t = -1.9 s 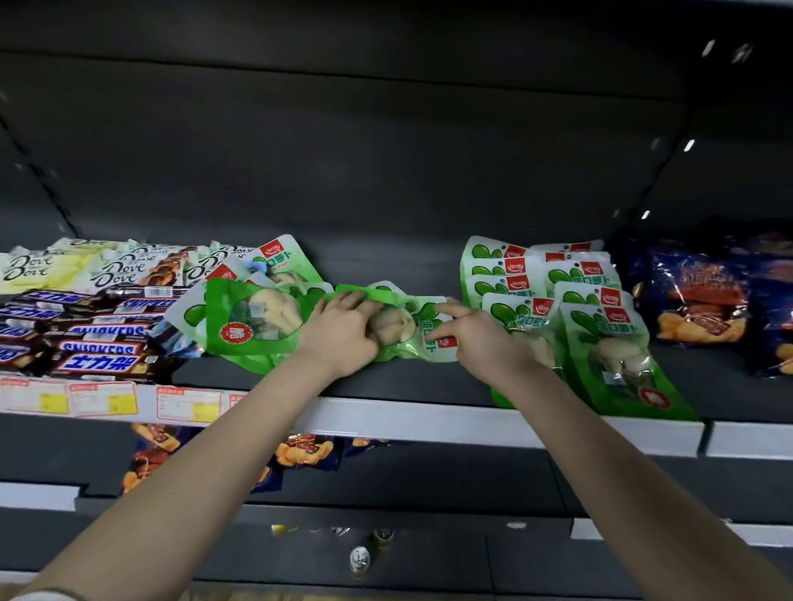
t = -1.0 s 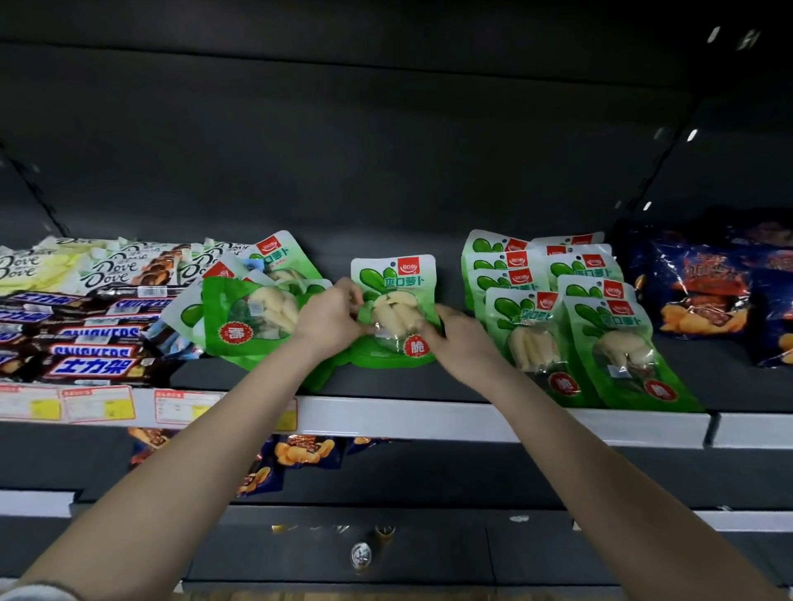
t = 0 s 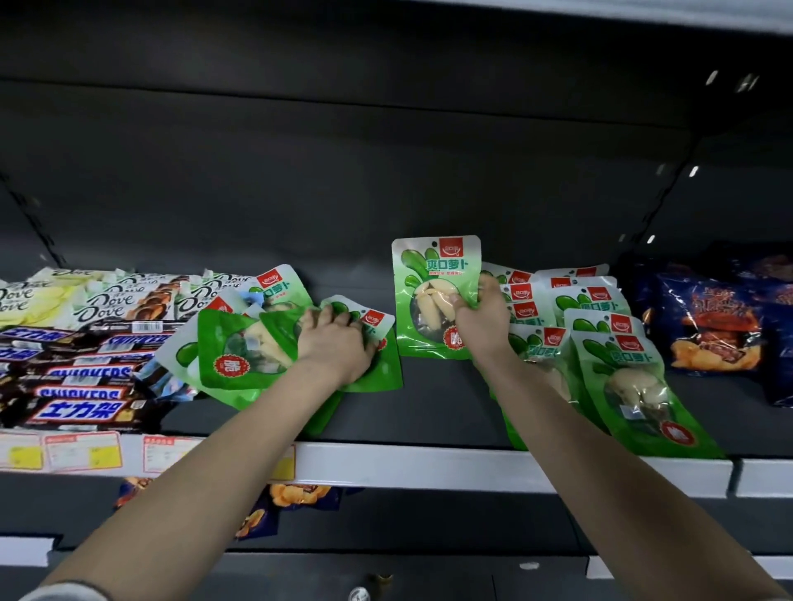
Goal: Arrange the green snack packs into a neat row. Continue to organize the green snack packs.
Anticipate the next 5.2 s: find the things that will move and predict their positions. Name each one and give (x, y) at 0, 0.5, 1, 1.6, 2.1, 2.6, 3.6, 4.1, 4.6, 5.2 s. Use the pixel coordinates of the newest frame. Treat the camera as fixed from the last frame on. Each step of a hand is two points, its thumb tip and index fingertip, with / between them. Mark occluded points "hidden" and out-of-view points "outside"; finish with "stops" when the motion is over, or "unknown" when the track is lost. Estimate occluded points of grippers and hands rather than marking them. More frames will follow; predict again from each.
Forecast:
green radish snack pack: (436, 297) (413, 294) (421, 295) (426, 298) (426, 287) stops
green radish snack pack: (365, 347) (365, 347) (365, 347) (365, 347) (348, 331) (327, 335) (431, 340) (434, 327) (433, 335) (433, 335)
green radish snack pack: (252, 348) (252, 348) (252, 348) (252, 348) (234, 351) (261, 357) (265, 358) (265, 358) (264, 358) (273, 359)
left hand: (376, 335)/(357, 316) (376, 330)/(360, 310) (376, 332)/(360, 309) (373, 322)/(362, 304) (298, 343)/(314, 331) (254, 333)/(254, 303) (399, 368)/(413, 346) (412, 367)/(412, 345) (332, 351)/(333, 330) (216, 365)/(211, 323)
right hand: (455, 295)/(463, 279) (428, 323)/(417, 272) (408, 325)/(409, 299) (418, 328)/(406, 300) (308, 374)/(307, 323) (345, 361)/(320, 351) (446, 398)/(426, 364) (428, 376)/(432, 348) (358, 371)/(358, 337) (238, 412)/(256, 332)

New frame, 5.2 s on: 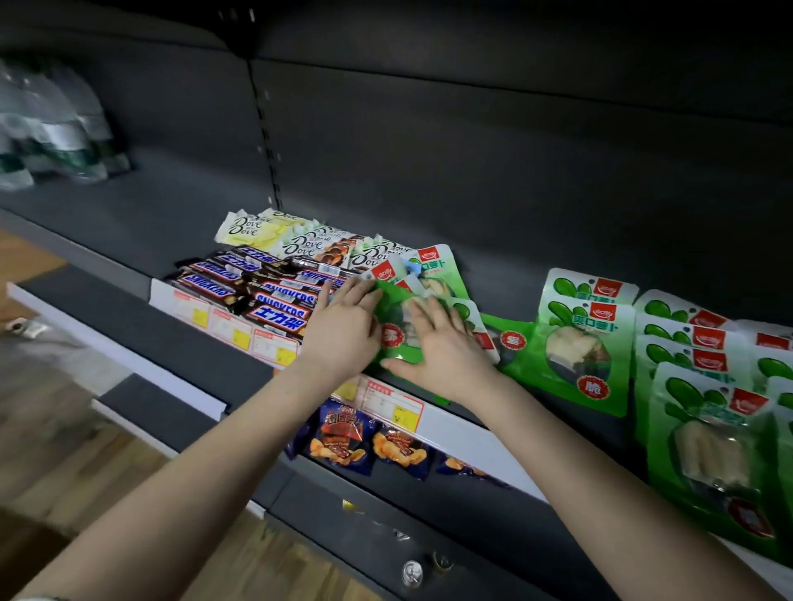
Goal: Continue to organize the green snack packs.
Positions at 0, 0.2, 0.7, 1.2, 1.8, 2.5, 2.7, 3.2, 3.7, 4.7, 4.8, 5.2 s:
green radish snack pack: (419, 325) (412, 321) (438, 330) (449, 338) (471, 323) (572, 373) (575, 374) (578, 375) (573, 369) (577, 376) stops
green radish snack pack: (493, 342) (493, 342) (493, 342) (493, 342) (493, 342) (493, 342) (493, 342) (493, 342) (493, 342) (493, 342) (493, 342) (475, 340)
left hand: (376, 314)/(379, 279) (362, 312)/(369, 276) (394, 307)/(403, 281) (425, 325)/(425, 297) (450, 337)/(464, 304) (549, 387)/(573, 363) (548, 390)/(584, 364) (548, 385)/(577, 347) (528, 360)/(531, 316) (389, 330)/(387, 289) (392, 332)/(393, 290) (414, 338)/(417, 305)
right hand: (382, 359)/(410, 297) (391, 354)/(399, 301) (493, 351)/(448, 352) (453, 372)/(440, 326) (477, 370)/(479, 338) (572, 422)/(581, 388) (570, 423)/(584, 390) (558, 408)/(578, 365) (540, 374)/(556, 331) (391, 351)/(404, 307) (398, 348)/(408, 305) (455, 358)/(445, 320)

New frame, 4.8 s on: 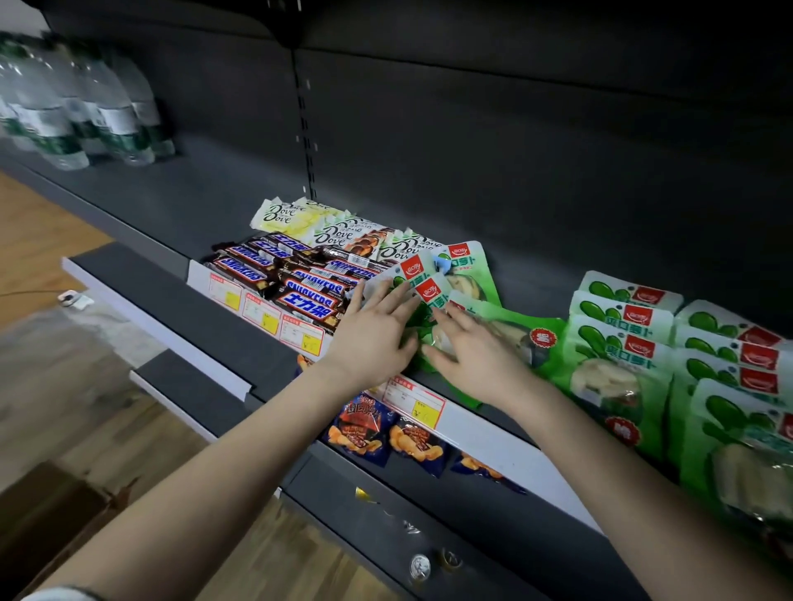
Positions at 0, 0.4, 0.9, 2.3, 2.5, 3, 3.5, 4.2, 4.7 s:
green radish snack pack: (508, 341) (499, 339) (474, 328) (602, 389) (606, 409) (608, 411) (603, 410) (600, 404) (602, 399)
left hand: (417, 327)/(420, 285) (438, 334)/(443, 301) (442, 315)/(420, 331) (582, 357)/(588, 317) (584, 381)/(590, 315) (549, 364)/(556, 312) (537, 364)/(546, 322) (534, 370)/(546, 344) (533, 373)/(552, 344)
right hand: (422, 342)/(434, 300) (479, 358)/(471, 318) (433, 356)/(442, 305) (620, 412)/(616, 361) (636, 437)/(619, 394) (587, 425)/(592, 385) (576, 419)/(580, 381) (573, 414)/(582, 378) (585, 413)/(584, 368)

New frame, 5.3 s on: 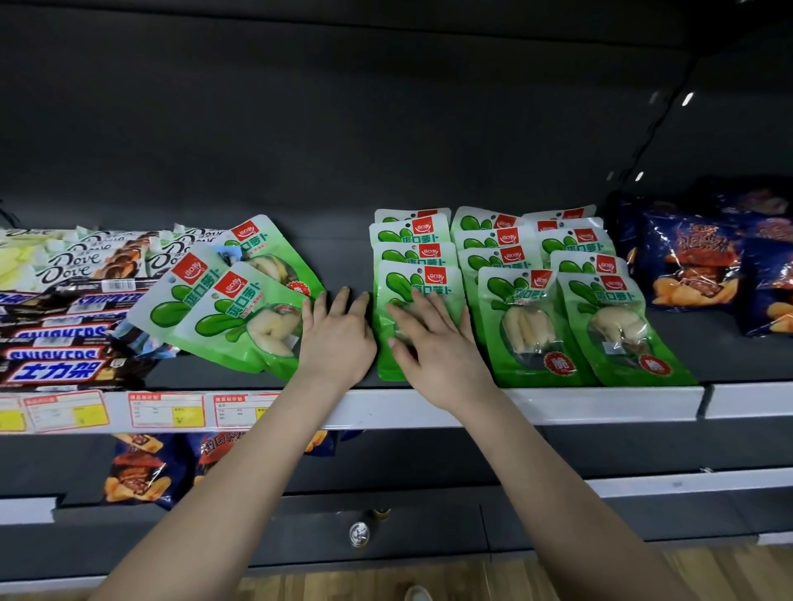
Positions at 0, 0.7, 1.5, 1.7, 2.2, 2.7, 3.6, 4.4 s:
green radish snack pack: (254, 323) (264, 330) (266, 328) (274, 331) (287, 313) (327, 254) (325, 242) (301, 220)
green radish snack pack: (180, 300) (180, 300) (180, 300) (180, 300) (180, 300) (180, 300) (180, 300) (225, 305)
left hand: (361, 319)/(362, 283) (248, 318)/(232, 273) (196, 337)/(173, 297) (223, 330)/(203, 302) (248, 310)/(231, 284) (322, 296)/(324, 267) (320, 287)/(320, 273) (211, 307)/(176, 256)
right hand: (392, 335)/(390, 299) (288, 311)/(280, 276) (234, 352)/(244, 273) (238, 336)/(252, 258) (310, 274)/(285, 233) (369, 228)/(353, 191) (336, 283)/(314, 260) (221, 315)/(211, 243)

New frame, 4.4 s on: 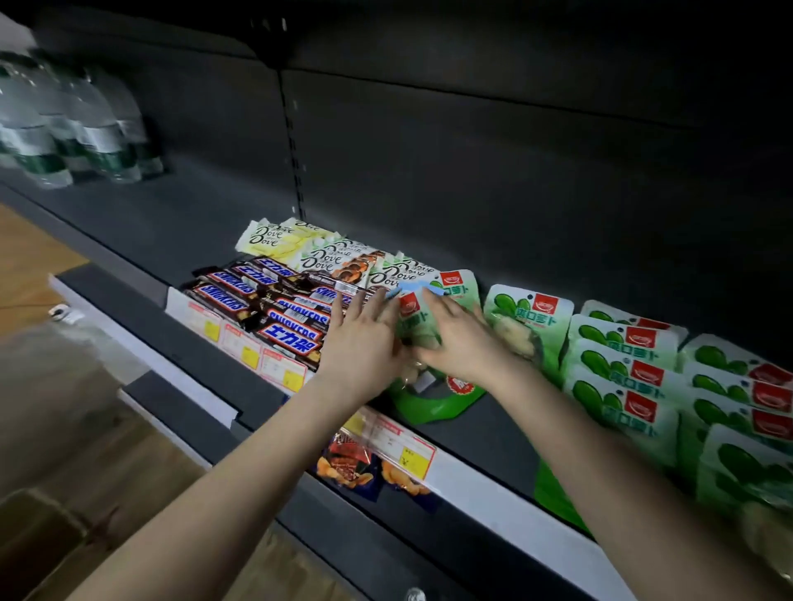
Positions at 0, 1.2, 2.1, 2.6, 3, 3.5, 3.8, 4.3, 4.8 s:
green radish snack pack: (428, 353) (451, 368) (527, 371) (525, 359) (507, 355) (514, 347) stops
green radish snack pack: (456, 297) (456, 297) (456, 297) (456, 297) (456, 297) (436, 323) (439, 318) (435, 309) (438, 272)
left hand: (404, 337)/(396, 284) (429, 365)/(421, 321) (483, 397)/(496, 367) (490, 382)/(493, 358) (447, 364)/(448, 334) (403, 345)/(412, 315) (408, 339)/(421, 310) (386, 337)/(410, 295) (388, 326)/(403, 284)
right hand: (407, 345)/(424, 280) (484, 315)/(477, 294) (526, 353)/(533, 304) (501, 381)/(498, 343) (492, 350)/(489, 305) (428, 330)/(444, 282) (418, 334)/(438, 271) (443, 293)/(456, 242) (476, 259)/(475, 232)

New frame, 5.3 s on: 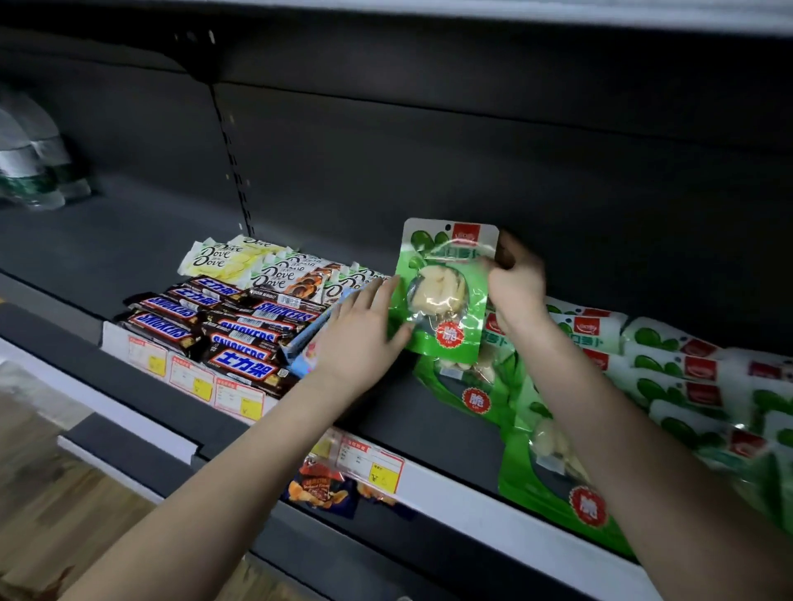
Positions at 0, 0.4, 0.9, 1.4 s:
green radish snack pack: (440, 291) (465, 371) (462, 385) (467, 378)
left hand: (410, 319)/(393, 273) (456, 383)/(453, 329) (458, 400)/(460, 366) (450, 397)/(471, 366)
right hand: (478, 261)/(481, 232) (499, 338)/(503, 302) (464, 392)/(464, 352) (456, 409)/(473, 371)

